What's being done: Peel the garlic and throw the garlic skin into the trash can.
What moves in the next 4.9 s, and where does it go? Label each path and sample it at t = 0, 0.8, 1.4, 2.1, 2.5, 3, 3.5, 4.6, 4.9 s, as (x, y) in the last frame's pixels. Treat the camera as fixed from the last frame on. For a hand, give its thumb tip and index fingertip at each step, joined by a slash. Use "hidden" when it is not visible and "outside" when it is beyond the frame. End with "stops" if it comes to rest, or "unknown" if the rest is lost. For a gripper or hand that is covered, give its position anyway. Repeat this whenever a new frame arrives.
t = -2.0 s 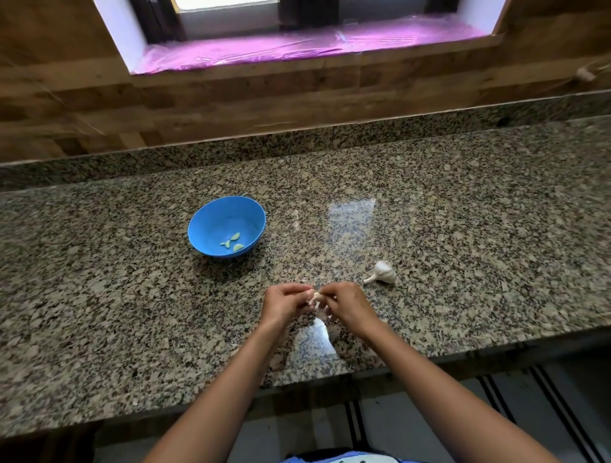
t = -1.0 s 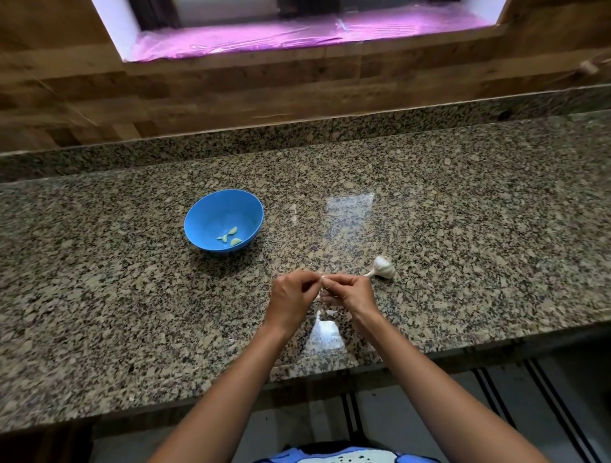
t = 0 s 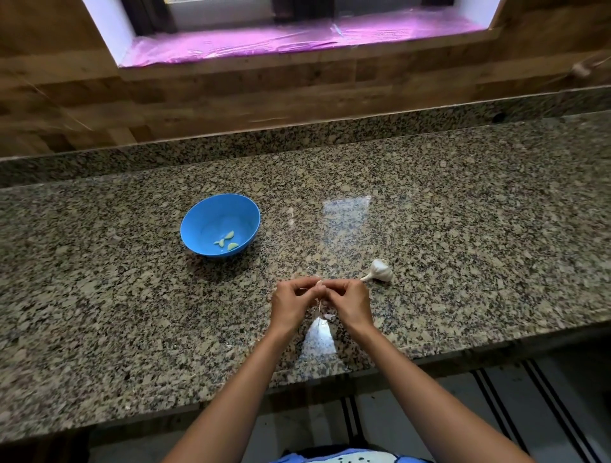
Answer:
garlic clove: (320, 286) (320, 289) (320, 291) (316, 293) (316, 296) (314, 292) (320, 294) (323, 300) (320, 302)
left hand: (322, 286)/(321, 279) (304, 294)/(301, 297) (318, 296)/(320, 290) (314, 291)/(311, 305) (305, 288)/(304, 301) (314, 288)/(317, 293) (314, 295)/(318, 292) (310, 299)/(312, 287) (319, 305)/(317, 293)
right hand: (319, 289)/(317, 281) (309, 323)/(315, 283) (320, 291)/(308, 286) (320, 288)/(314, 294) (316, 295)/(319, 307) (314, 289)/(314, 302) (319, 294)/(315, 305) (322, 301)/(318, 313) (321, 301)/(315, 311)

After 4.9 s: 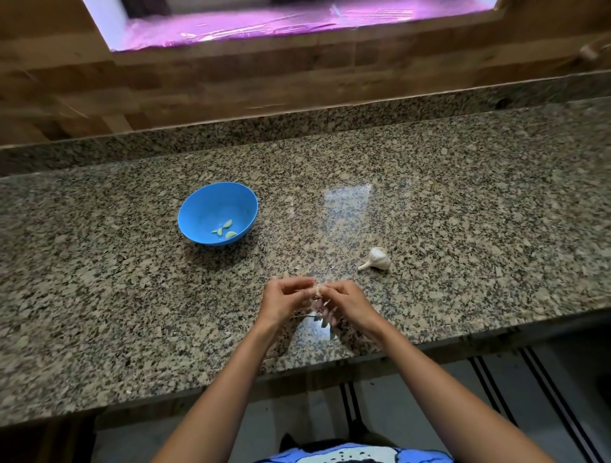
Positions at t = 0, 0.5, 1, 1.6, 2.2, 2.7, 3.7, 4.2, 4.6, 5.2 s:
garlic clove: (318, 290) (317, 286) (316, 286) (312, 284) (319, 288) hidden hidden (306, 280) (316, 283) (267, 287)
left hand: (317, 292)/(315, 281) (317, 290)/(316, 277) (311, 284)/(317, 284) (306, 287)/(306, 280) (322, 293)/(321, 285) (270, 284)/(274, 274) (310, 278)/(310, 282) (304, 280)/(309, 284) (317, 282)/(314, 277) (225, 285)/(215, 277)
right hand: (319, 289)/(313, 299) (317, 289)/(312, 292) (316, 288)/(309, 292) (313, 290)/(309, 292) (312, 287)/(312, 296) (317, 292)/(315, 290) (323, 278)/(323, 295) (318, 283)/(316, 281) (320, 280)/(315, 283) (327, 290)/(323, 274)

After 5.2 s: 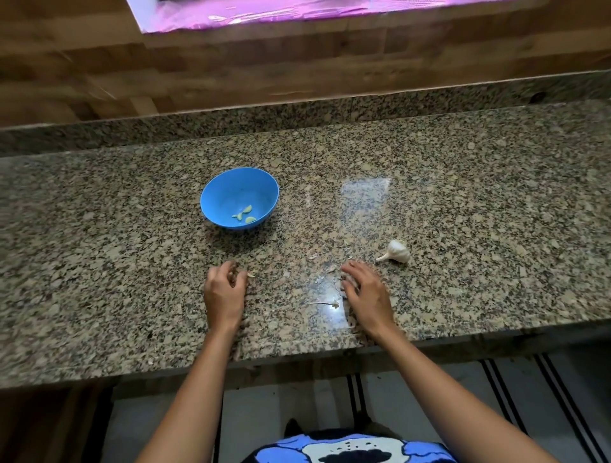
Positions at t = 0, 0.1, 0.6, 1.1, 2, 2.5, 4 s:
garlic clove: (285, 273) (277, 274) (240, 275) stops
bunch of papery garlic skins: (328, 304) (328, 304) hidden hidden (332, 288) (355, 293) (360, 298)
left hand: (243, 269)/(234, 261) (241, 275)/(237, 262) (349, 273)/(323, 243) (338, 324)/(353, 301) (337, 298)/(348, 284) (268, 328)/(270, 288) (286, 328)/(307, 314)
right hand: (343, 280)/(340, 264) (343, 283)/(340, 266) (370, 278)/(382, 259) (377, 274)/(378, 264) (338, 275)/(323, 275) (353, 272)/(344, 270) (361, 278)/(349, 275)

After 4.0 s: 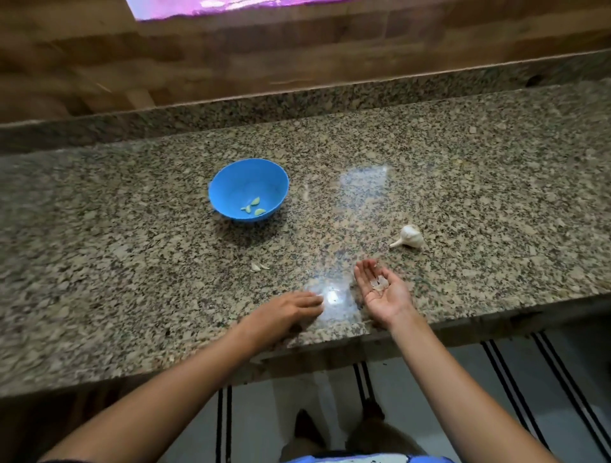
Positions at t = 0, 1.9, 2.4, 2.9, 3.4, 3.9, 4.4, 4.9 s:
bunch of papery garlic skins: (380, 283) outside outside hidden hidden hidden hidden hidden
left hand: (305, 317)/(325, 302) outside outside outside outside (283, 279)/(280, 264) (268, 278)/(273, 267) (258, 184)/(255, 188)
right hand: (377, 264)/(366, 261) outside outside outside outside (345, 286)/(336, 280) (316, 257)/(309, 249) (316, 233)/(310, 228)

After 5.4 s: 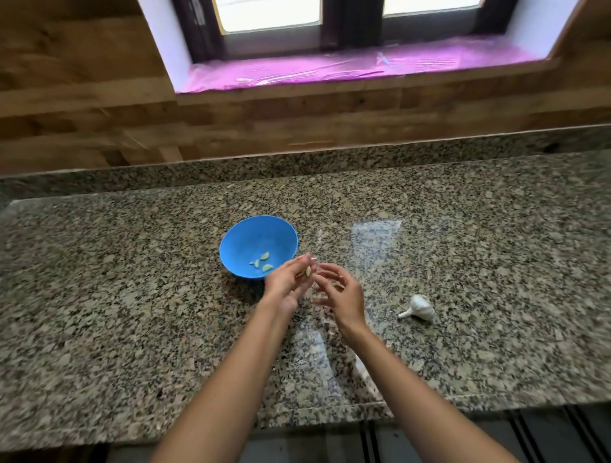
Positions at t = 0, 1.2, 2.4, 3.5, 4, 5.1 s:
garlic clove: (309, 270) (344, 298) (315, 288) (263, 272) stops
small scrap of garlic skin: hidden (332, 312) (334, 340) hidden hidden hidden
left hand: (312, 262)/(312, 259) (318, 311)/(326, 303) (312, 287)/(310, 284) (388, 359)/(389, 340) (267, 392)/(272, 382) outside
right hand: (314, 276)/(316, 267) (344, 300)/(344, 300) (315, 286)/(321, 277) (407, 331)/(406, 320) (323, 330)/(317, 327) outside

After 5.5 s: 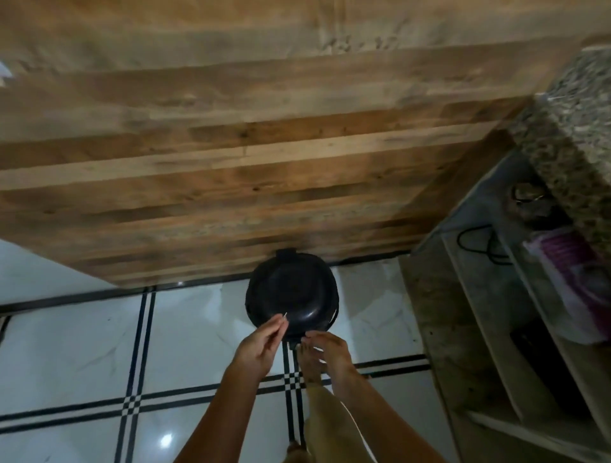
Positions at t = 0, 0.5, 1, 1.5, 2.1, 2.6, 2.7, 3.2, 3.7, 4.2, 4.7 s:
left hand: (280, 323)/(286, 320) (279, 307)/(278, 303) (315, 304)/(319, 297) outside unknown
right hand: (307, 338)/(304, 340) (312, 301)/(304, 300) (340, 308)/(332, 304) outside unknown

